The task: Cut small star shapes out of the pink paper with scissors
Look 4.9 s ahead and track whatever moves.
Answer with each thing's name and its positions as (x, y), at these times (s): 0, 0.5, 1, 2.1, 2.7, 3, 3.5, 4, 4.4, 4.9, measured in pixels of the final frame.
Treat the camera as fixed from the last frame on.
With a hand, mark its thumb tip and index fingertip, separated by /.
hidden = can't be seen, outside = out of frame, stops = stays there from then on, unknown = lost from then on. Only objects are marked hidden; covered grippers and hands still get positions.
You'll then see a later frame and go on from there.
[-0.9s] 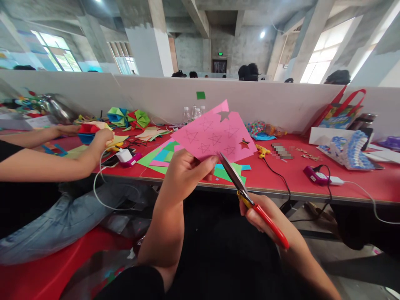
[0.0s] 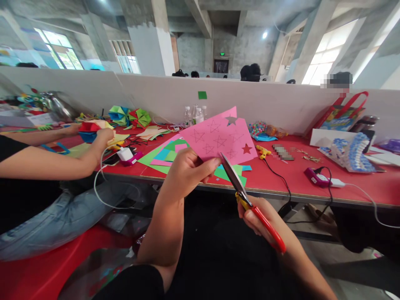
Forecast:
pink paper sheet with drawn stars: (218, 138) (212, 133) (214, 134) (205, 116) (198, 120) (196, 123) (198, 121) (198, 121) (204, 114) (213, 116)
red and yellow handled scissors: (243, 197) (240, 192) (240, 192) (236, 173) (228, 172) (226, 173) (230, 173) (232, 175) stops
left hand: (218, 160)/(212, 171) (213, 155)/(209, 164) (214, 155)/(211, 163) (213, 136)/(212, 150) (214, 135)/(208, 156) (212, 136)/(214, 146) (214, 138)/(206, 158) (213, 140)/(208, 157) (205, 137)/(202, 153) (206, 140)/(187, 115)
right hand: (245, 213)/(245, 221) (241, 205)/(243, 214) (242, 205)/(242, 214) (236, 183)/(233, 193) (226, 183)/(223, 194) (224, 185)/(223, 196) (228, 186)/(227, 196) stops

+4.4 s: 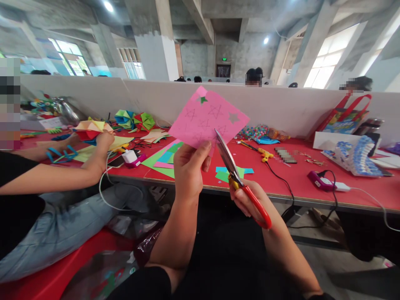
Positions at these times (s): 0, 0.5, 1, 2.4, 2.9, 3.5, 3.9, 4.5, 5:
pink paper sheet with drawn stars: (208, 118) (217, 121) hidden (227, 134) (227, 137) (227, 134) (224, 127) stops
left hand: (209, 141)/(206, 156) (210, 143)/(192, 120) unknown
right hand: (233, 190)/(235, 199) (231, 189)/(233, 199) (236, 194)/(236, 203) (238, 195)/(242, 206) (238, 195)/(244, 206) (235, 195)/(238, 205) stops

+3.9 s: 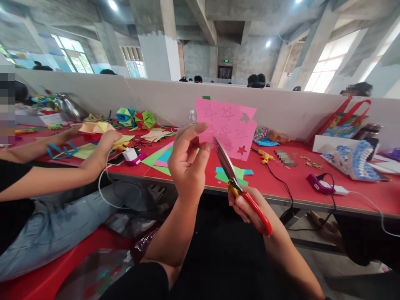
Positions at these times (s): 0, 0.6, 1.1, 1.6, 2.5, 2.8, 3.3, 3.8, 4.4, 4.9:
pink paper sheet with drawn stars: (226, 127) (226, 125) (227, 127) (228, 130) (240, 131) (239, 137) (233, 144) (234, 149) (236, 150) (235, 152)
left hand: (209, 143)/(206, 126) (213, 145)/(207, 125) (214, 145)/(210, 126) (214, 147)/(211, 127) (217, 146)/(219, 151) (214, 143)/(215, 146) (209, 141)/(211, 149) (211, 142)/(213, 149) stops

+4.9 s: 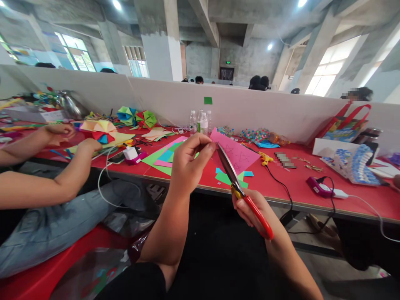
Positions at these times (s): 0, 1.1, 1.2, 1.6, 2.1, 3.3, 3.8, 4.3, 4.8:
left hand: (214, 144)/(213, 152) (215, 147)/(214, 154) (215, 147)/(214, 154) (215, 146)/(213, 154) (214, 146)/(211, 153) (216, 150)/(214, 155) (218, 151)/(216, 155) (218, 149)/(217, 152) (214, 143)/(216, 145)

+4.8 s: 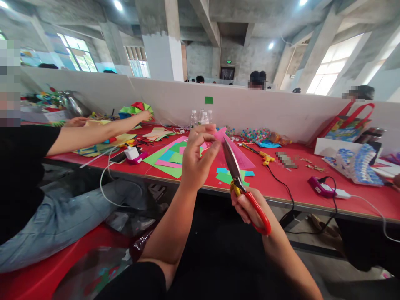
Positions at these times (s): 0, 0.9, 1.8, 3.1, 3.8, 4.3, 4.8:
pink paper sheet with drawn stars: (233, 153) (227, 151) (214, 141) stops
left hand: (217, 142)/(218, 143) (217, 143)/(219, 146) (213, 145)/(215, 149) stops

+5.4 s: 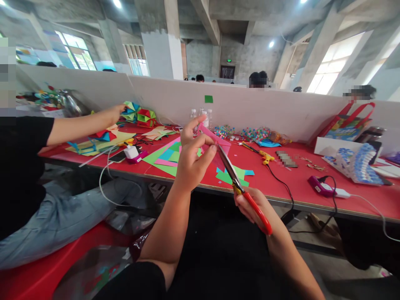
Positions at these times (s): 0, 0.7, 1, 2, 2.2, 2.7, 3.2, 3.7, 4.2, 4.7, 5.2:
pink paper sheet with drawn stars: (216, 142) (218, 147) (218, 152) (233, 157) (234, 157) (234, 158) (235, 159) (233, 161) (230, 157) (237, 150) (245, 149)
red and yellow handled scissors: (238, 186) (241, 185) (239, 186) (237, 185) (236, 185) (238, 185) (240, 185) (241, 183) (252, 152) (252, 144) (258, 144)
small pink paper star: hidden hidden hidden hidden hidden hidden hidden (219, 144) (221, 147) (218, 157) (234, 155)
left hand: (213, 146)/(213, 151) (216, 147)/(216, 152) (212, 146)/(213, 151) (217, 152)/(215, 157) (217, 152)/(216, 158) (217, 153)/(216, 158) (218, 153)/(216, 159) (218, 151)/(216, 157) (225, 150)/(221, 154) (218, 156)/(217, 159) (233, 154)/(233, 156)
right hand: (235, 194)/(243, 205) (240, 194)/(239, 206) (238, 196)/(239, 207) (239, 198)/(235, 207) (237, 196)/(234, 206) (238, 196)/(239, 207) (239, 197)/(242, 207) (239, 194)/(241, 203) (239, 159)/(244, 168) (243, 151)/(247, 158) (250, 149)/(253, 154)

